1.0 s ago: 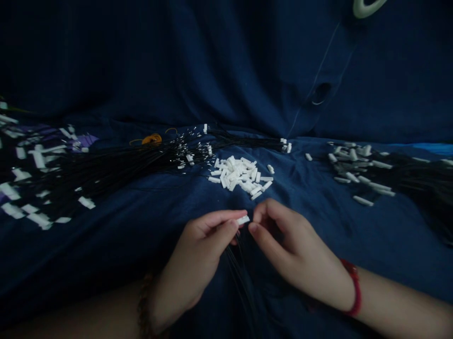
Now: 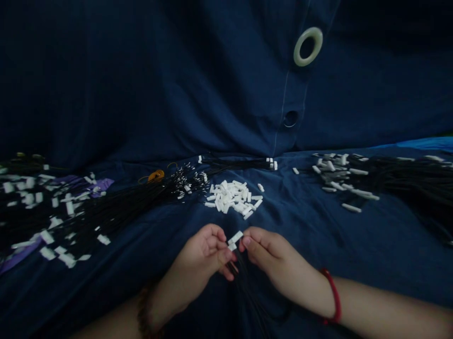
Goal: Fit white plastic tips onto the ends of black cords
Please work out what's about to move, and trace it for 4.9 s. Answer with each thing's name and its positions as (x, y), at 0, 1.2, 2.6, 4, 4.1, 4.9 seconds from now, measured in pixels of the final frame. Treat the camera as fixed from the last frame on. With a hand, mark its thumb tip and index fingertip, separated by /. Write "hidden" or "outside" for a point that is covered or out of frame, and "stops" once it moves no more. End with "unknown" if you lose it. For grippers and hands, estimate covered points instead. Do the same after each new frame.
left hand: (239, 247)/(228, 242) (236, 244)/(241, 251) (237, 251)/(241, 240) (238, 249)/(240, 240) (239, 249)/(244, 246) (237, 244)/(239, 236)
right hand: (242, 238)/(246, 257) (242, 243)/(242, 261) (247, 245)/(252, 269) stops

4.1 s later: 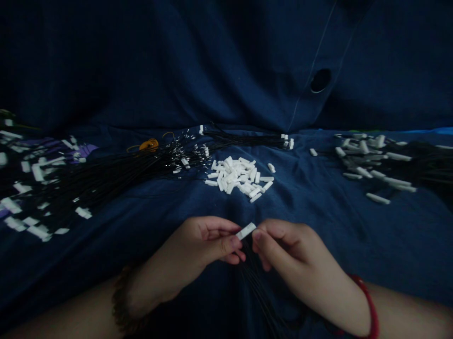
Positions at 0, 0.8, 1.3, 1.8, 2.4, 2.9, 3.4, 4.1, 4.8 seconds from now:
bunch of thin black cords: (258, 287) (255, 286) (250, 285) (249, 289) (255, 286) (261, 291) (258, 291) (256, 291) (246, 273)
left hand: (246, 239)/(251, 233) (244, 232)/(245, 221) (240, 231)/(249, 228) (241, 235)/(248, 231) (246, 238)/(249, 226) (247, 249)/(252, 230) (247, 239)/(251, 239) (246, 236)/(250, 238) (240, 232)/(246, 230)
right hand: (254, 232)/(261, 263) (254, 235)/(262, 264) (252, 234)/(256, 264) (246, 239)/(244, 251) (249, 232)/(250, 251) (251, 232)/(253, 254) (249, 234)/(255, 252) (247, 237)/(253, 257) unknown

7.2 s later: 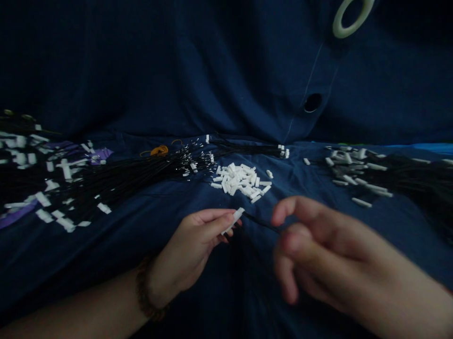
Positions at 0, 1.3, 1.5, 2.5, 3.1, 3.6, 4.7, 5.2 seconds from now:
bunch of thin black cords: (255, 254) (253, 270) (252, 270) (252, 271) (247, 255) (246, 257) (254, 237) (260, 251)
white plastic tip: (227, 229) (234, 243) (234, 243) hidden hidden hidden (218, 218) (227, 234)
white plastic tip: (238, 215) (247, 225) (248, 226) (251, 228) (236, 208) (240, 214) (227, 201) (238, 217)
left hand: (238, 214)/(244, 218) (247, 226)/(251, 231) (248, 225)/(251, 228) (246, 231)/(248, 229) (233, 210)/(235, 209) (236, 216)/(238, 214) (227, 203)/(229, 204) (237, 215)/(241, 219)
right hand: (265, 233)/(262, 241) (262, 252)/(263, 259) (262, 249)/(262, 257) (255, 244)/(255, 249) (272, 261)/(263, 265) (255, 253)/(244, 257) unknown

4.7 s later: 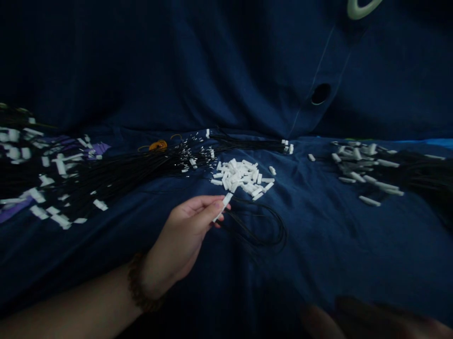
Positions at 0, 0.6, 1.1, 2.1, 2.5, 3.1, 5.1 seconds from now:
bunch of thin black cords: (255, 237) (261, 253) (259, 264) (254, 272) (254, 272) stops
white plastic tip: (217, 217) (226, 234) (227, 238) (230, 247) (231, 248) hidden hidden
white plastic tip: (226, 200) (239, 216) (245, 226) (245, 227) (245, 227) (248, 230) (245, 223)
left hand: (227, 202)/(229, 202) (237, 215)/(242, 219) (244, 228)/(248, 229) (240, 228)/(246, 228) (241, 229)/(246, 231) (244, 233)/(247, 235) (240, 225)/(244, 223)

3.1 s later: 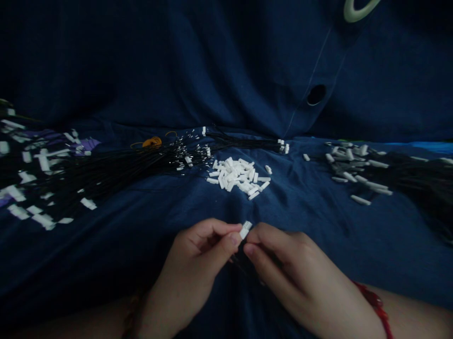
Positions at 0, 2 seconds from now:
left hand: (241, 233)/(244, 234) (237, 224)/(241, 223)

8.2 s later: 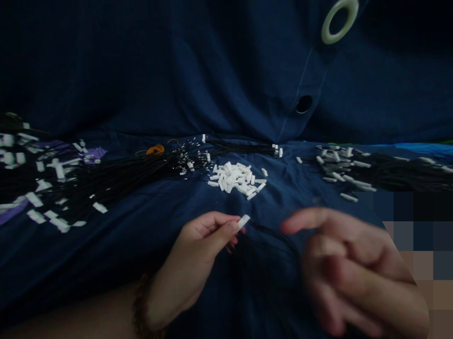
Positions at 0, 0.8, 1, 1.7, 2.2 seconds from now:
bunch of thin black cords: (258, 262) (255, 268) (255, 269) (255, 269) (253, 273)
white plastic tip: (243, 222) (243, 227) (243, 227) (245, 229) (247, 232)
left hand: (241, 221)/(243, 226) (241, 228)/(244, 232) (240, 228)/(244, 230) (241, 230)/(243, 235) (243, 232)/(245, 236)

